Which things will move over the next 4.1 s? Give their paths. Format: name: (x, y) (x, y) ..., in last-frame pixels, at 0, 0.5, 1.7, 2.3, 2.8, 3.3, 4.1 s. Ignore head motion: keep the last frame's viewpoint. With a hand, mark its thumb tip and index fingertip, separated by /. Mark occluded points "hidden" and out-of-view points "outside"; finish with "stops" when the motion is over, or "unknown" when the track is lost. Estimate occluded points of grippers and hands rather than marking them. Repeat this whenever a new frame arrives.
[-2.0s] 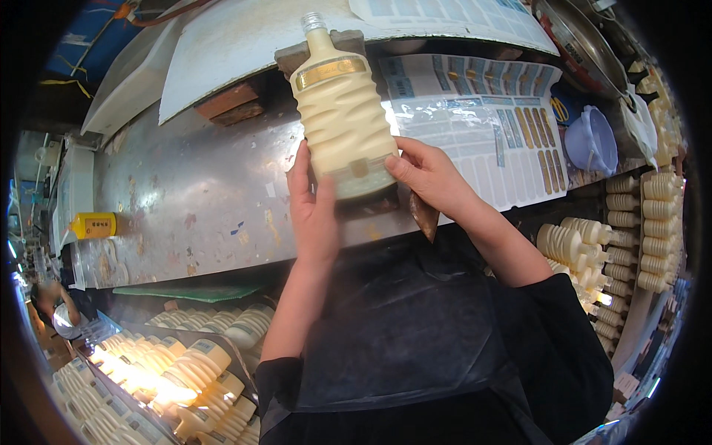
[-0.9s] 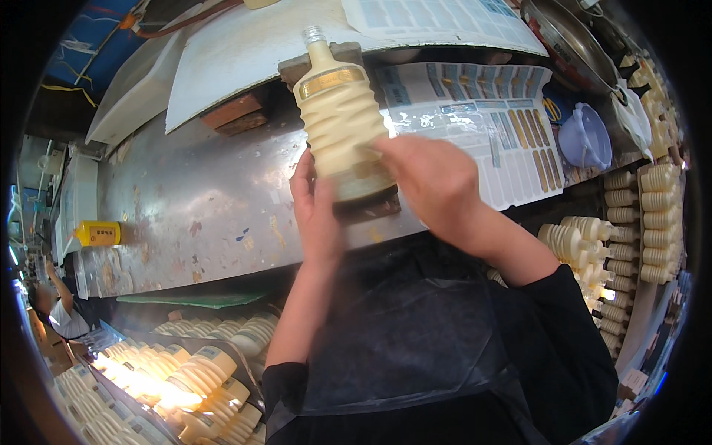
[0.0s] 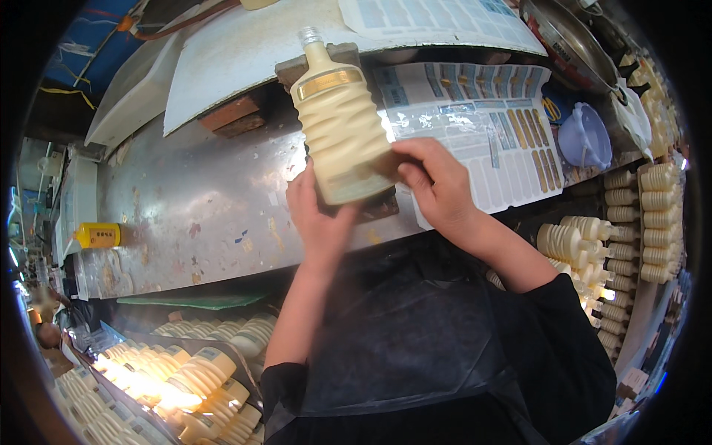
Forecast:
brown scraper card: (389, 167) hidden (369, 195) (379, 193) (351, 198) (413, 154) (359, 73)
left hand: (356, 196)/(312, 158) (351, 188)/(324, 157) (320, 171)/(306, 160) (321, 175)/(306, 157) (316, 180)/(309, 160) (349, 195)/(312, 161) (349, 200)/(314, 165)
right hand: (404, 173)/(399, 152) (370, 233)/(362, 222) (380, 189)/(382, 166) (394, 180)/(395, 163) (360, 194)/(359, 178) (423, 144)/(426, 126) (369, 80)/(367, 63)

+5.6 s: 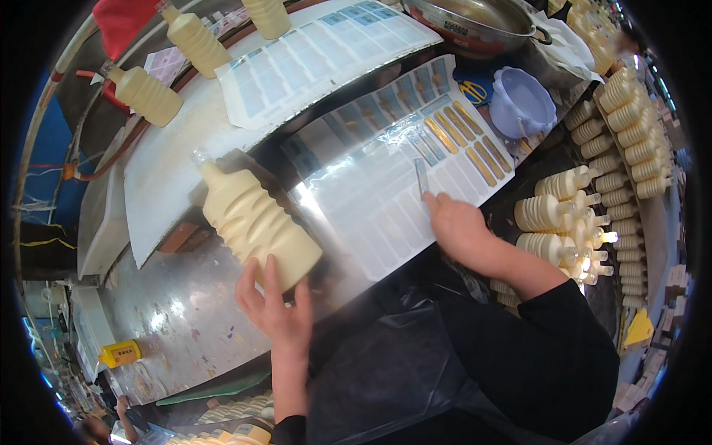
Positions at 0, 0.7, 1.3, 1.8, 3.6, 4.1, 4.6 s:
brown scraper card: hidden hidden hidden (367, 245) (304, 214) stops
blue-grey label strip: (422, 178) (433, 204) (443, 206) hidden (236, 203) stops
left hand: (299, 280)/(272, 257) (290, 274)/(254, 254) (296, 276)/(261, 256) (248, 266)/(223, 245) (218, 211)/(215, 205) (212, 218)/(215, 204) (222, 213)/(220, 204)
right hand: (438, 220)/(429, 201) (467, 220)/(455, 197) (462, 210)/(465, 227) (317, 211)/(325, 214) (251, 186)/(261, 172) stops

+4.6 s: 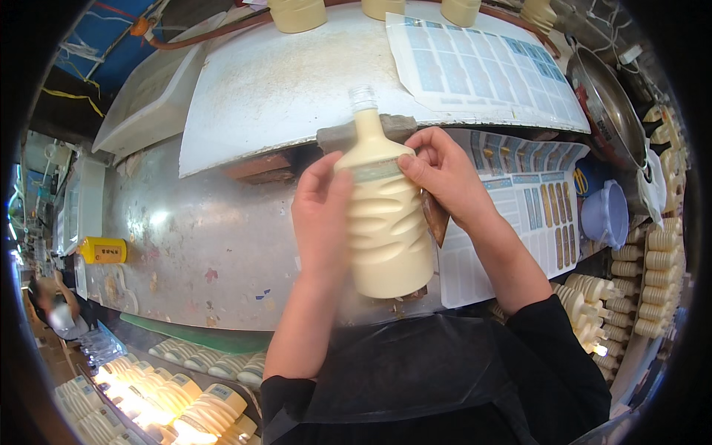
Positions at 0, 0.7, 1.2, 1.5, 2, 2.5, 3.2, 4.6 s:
brown scraper card: (435, 219) (443, 208) (443, 215) (465, 223) (449, 252) (444, 252) (432, 225) (430, 226)
blue-grey label strip: (375, 171) (385, 170) (385, 170) (393, 168) (381, 171) (372, 172) stops
left hand: (345, 171)/(338, 155) (340, 177)/(335, 155) (352, 174)/(340, 156) (378, 203)/(341, 168) (370, 208)/(346, 170) (366, 209)/(339, 165) (345, 174)/(335, 160) (334, 175)/(332, 158)
right hand: (398, 159)/(407, 151) (411, 153)/(412, 148) (413, 157)/(413, 149) (434, 168)/(414, 166) (424, 187)/(411, 163) (414, 193)/(404, 163) (397, 162)/(402, 154) (398, 161)/(396, 156)

